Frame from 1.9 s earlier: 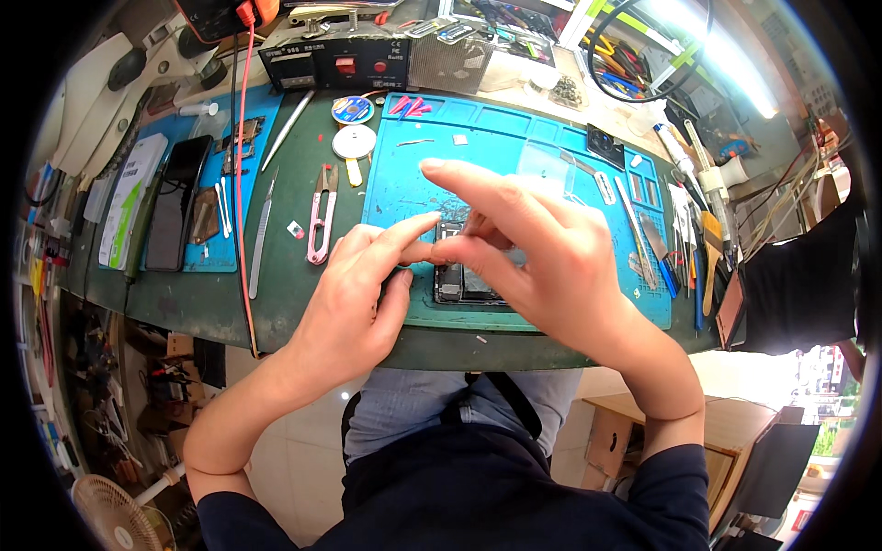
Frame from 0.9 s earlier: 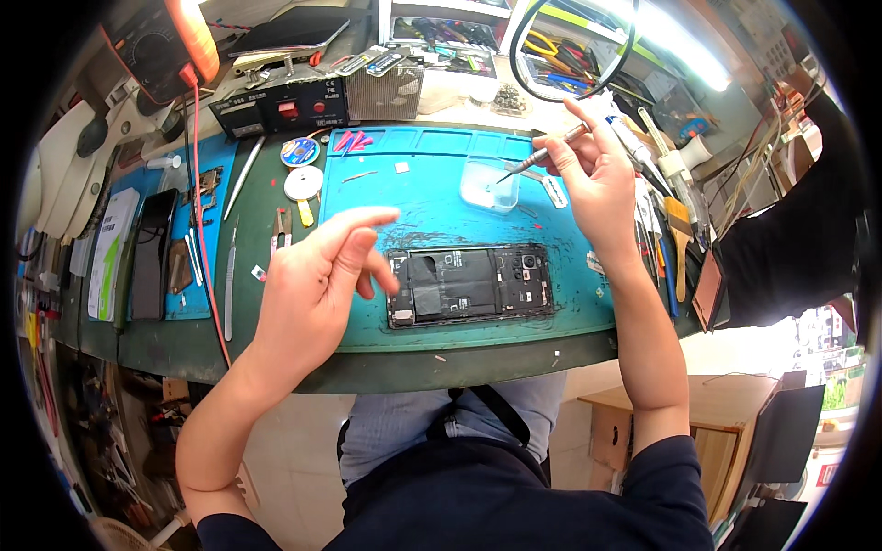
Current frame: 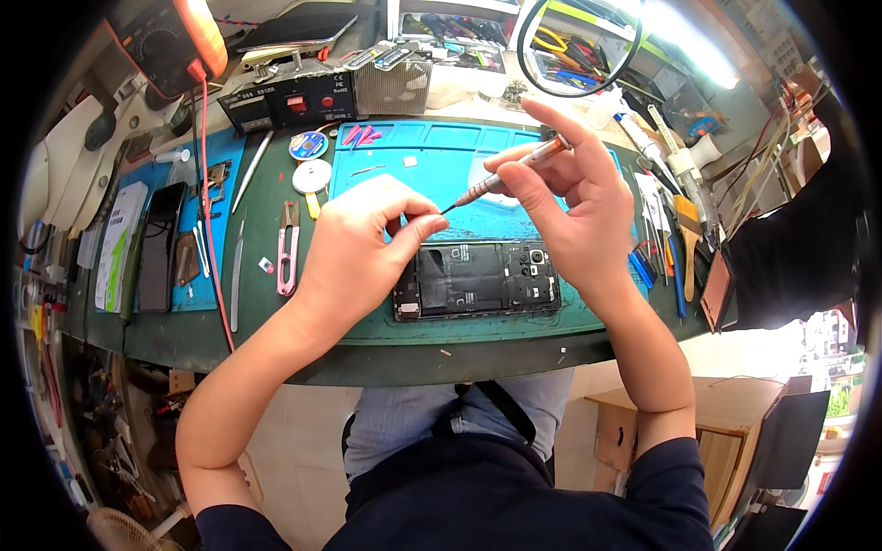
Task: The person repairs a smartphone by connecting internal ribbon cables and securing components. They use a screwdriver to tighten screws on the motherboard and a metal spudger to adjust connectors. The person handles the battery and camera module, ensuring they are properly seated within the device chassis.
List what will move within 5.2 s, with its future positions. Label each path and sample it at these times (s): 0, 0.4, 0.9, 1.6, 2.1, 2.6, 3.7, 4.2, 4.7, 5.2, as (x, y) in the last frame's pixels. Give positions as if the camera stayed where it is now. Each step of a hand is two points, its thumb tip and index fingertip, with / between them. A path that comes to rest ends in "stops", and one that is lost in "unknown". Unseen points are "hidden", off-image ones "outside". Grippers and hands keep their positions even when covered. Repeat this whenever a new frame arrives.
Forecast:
silver precision screwdriver: (507, 171) (463, 201) (444, 222) (435, 230) (427, 239) (429, 231) (426, 225) (424, 223) (418, 225) (547, 146)
left hand: (434, 223)/(429, 216) (402, 265)/(414, 248) (388, 283)/(412, 262) (385, 286)/(412, 262) (396, 279)/(413, 260) (394, 277)/(411, 256) (351, 239)/(371, 209) (274, 196)/(321, 151) (314, 205)/(304, 146) (355, 159)/(370, 121)
right hand: (505, 170)/(521, 102) (453, 210)/(449, 126) (437, 231)/(409, 160) (445, 244)/(391, 188) (435, 254)/(381, 201) (420, 261)/(383, 184) (425, 245)/(380, 171) (420, 252)/(377, 172) (423, 246)/(373, 173) (552, 137)/(570, 92)

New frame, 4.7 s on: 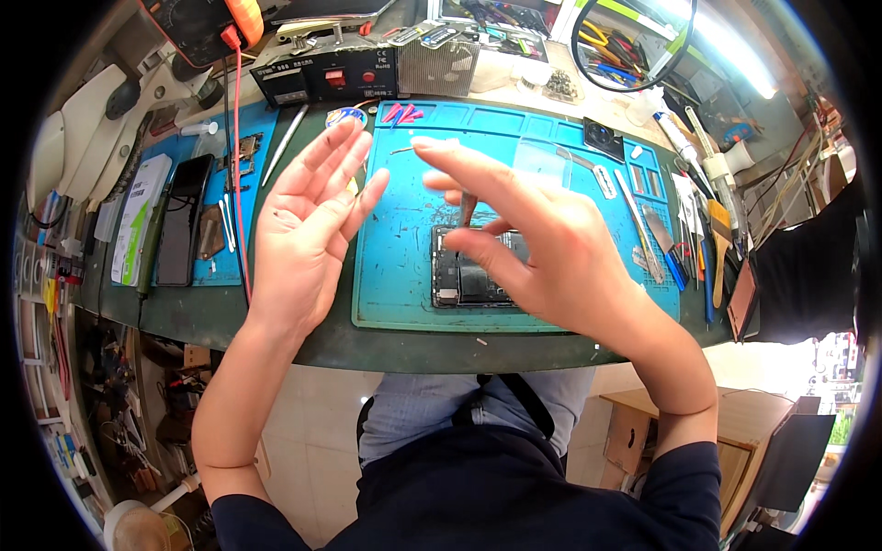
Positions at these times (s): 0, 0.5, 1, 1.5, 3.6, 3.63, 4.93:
silver precision screwdriver: (467, 208) (593, 139) (568, 151) (552, 163) (531, 147) (532, 151) (477, 176)
left hand: (354, 181)/(344, 120) (400, 136)/(415, 99) (460, 191)/(460, 172) (468, 210)/(457, 204) (436, 168)/(446, 161) (439, 181)/(446, 164) (422, 226)/(437, 211)
right hand: (468, 230)/(424, 149) (599, 129)/(617, 86) (569, 148)/(592, 84) (552, 165)/(580, 84) (526, 141)/(556, 75) (525, 145)/(554, 71) (478, 189)/(435, 122)

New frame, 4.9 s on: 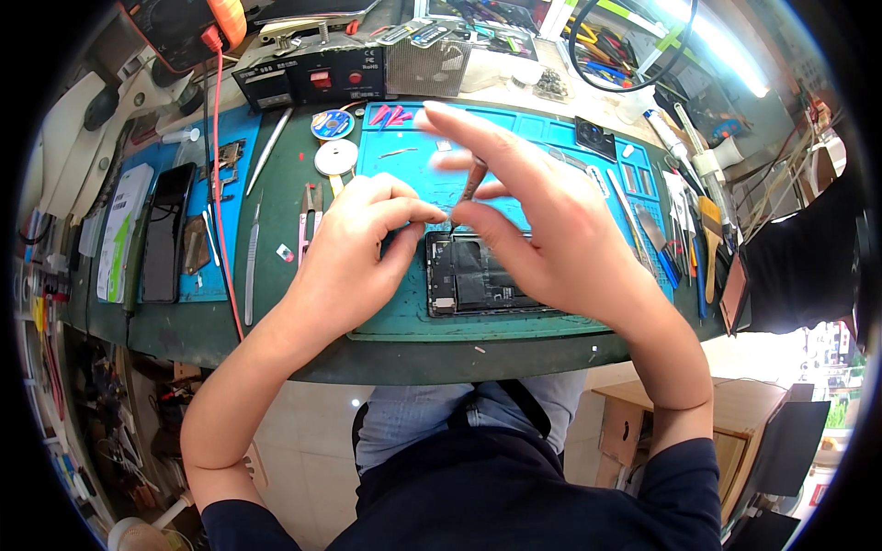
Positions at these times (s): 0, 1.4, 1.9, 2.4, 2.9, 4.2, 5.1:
silver precision screwdriver: (473, 182) (468, 178) (468, 177) (592, 154) (557, 172) (491, 270) (472, 274)
left hand: (414, 232)/(428, 217) (400, 210)/(417, 200) (400, 211)/(417, 200) (411, 193)/(425, 168) (461, 228)/(468, 202) (412, 315)/(452, 295) (404, 334)/(432, 313)
right hand: (473, 195)/(429, 126) (461, 197)/(432, 108) (467, 192)/(430, 106) (597, 140)/(604, 96) (557, 168)/(577, 86) (486, 274)/(449, 200) (465, 306)/(424, 215)

